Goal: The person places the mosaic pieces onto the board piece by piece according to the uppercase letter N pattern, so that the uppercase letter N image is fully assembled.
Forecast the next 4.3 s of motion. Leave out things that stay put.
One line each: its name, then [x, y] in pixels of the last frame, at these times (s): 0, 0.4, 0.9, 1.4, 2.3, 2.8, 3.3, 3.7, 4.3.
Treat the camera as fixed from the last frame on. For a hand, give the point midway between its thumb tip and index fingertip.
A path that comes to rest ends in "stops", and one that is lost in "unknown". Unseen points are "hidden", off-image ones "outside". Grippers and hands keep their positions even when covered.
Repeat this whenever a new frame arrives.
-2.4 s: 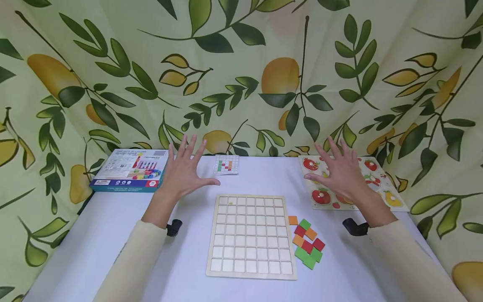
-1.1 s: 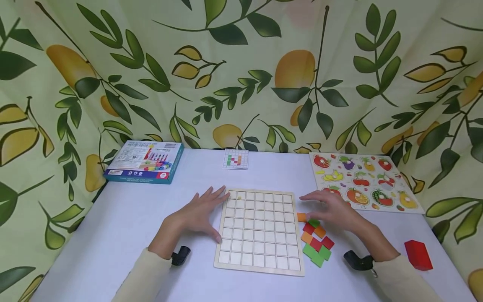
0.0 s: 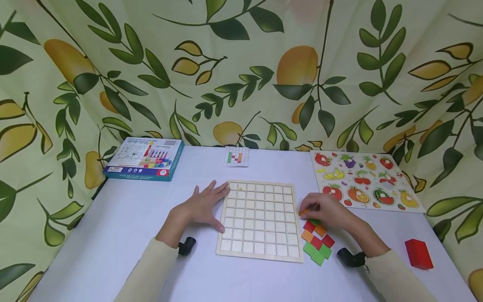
orange square tile: [303, 214] [299, 202] [284, 197] [272, 199] stops
right hand: [303, 217] [300, 206] [286, 199] [274, 201] [271, 205] [270, 205] [271, 207] [285, 200] [320, 215]

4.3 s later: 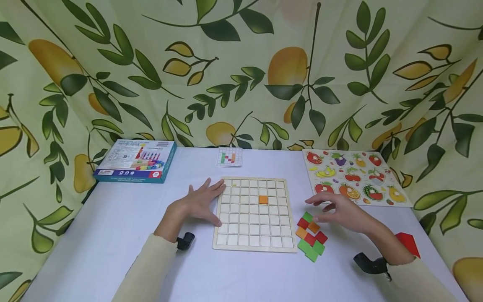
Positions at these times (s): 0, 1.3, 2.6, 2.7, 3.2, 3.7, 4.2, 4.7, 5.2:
orange square tile: [314, 227] [313, 230] [317, 217] [315, 216] [294, 211] [278, 205] [266, 208] stops
right hand: [312, 212] [316, 234] [319, 221] [317, 219] [297, 215] [280, 208] [269, 212] stops

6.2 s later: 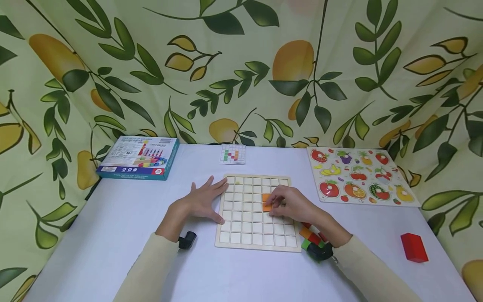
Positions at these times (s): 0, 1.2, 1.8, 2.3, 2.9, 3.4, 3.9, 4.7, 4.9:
orange square tile: [305, 232] [305, 232] [305, 232] [305, 232] [306, 231] [308, 230] [310, 231] [312, 221] [309, 217]
right hand: [271, 211] [310, 215] [308, 230] [306, 234] [308, 236] [309, 235] [310, 236] [312, 225] [310, 220]

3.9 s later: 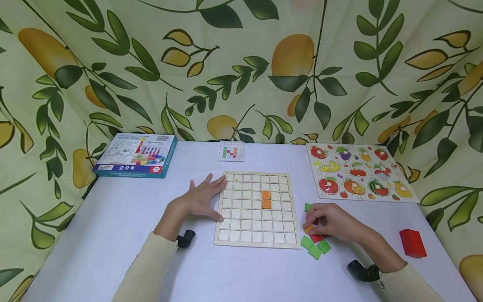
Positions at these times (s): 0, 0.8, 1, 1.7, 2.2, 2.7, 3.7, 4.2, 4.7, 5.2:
orange square tile: [309, 228] [311, 218] [309, 214] [287, 212] [272, 214] [268, 214] stops
right hand: [309, 233] [312, 223] [309, 217] [288, 216] [273, 218] [270, 219] [268, 220] [267, 221] [271, 218] [287, 211]

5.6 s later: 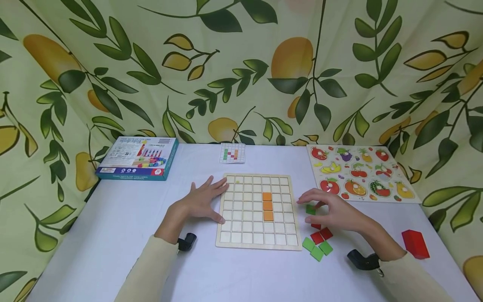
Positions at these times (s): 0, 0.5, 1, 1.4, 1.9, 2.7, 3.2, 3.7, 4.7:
red square tile: [316, 225] [316, 225] [316, 225] [316, 224] [318, 225] [315, 217] [300, 211] [289, 210] [271, 225]
right hand: [303, 214] [316, 217] [318, 225] [316, 227] [317, 228] [315, 224] [302, 218] [290, 216] [273, 232]

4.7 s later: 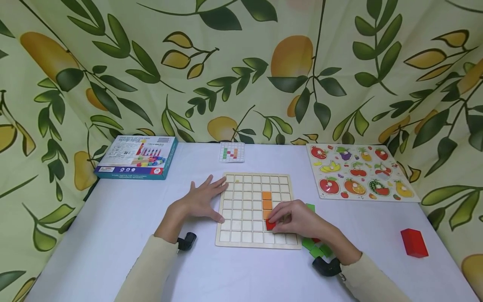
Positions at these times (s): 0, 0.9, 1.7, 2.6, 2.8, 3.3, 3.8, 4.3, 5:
right hand: [273, 231] [271, 232] [270, 233] [271, 232] [274, 229] [289, 226] [307, 229] [316, 235] [315, 237]

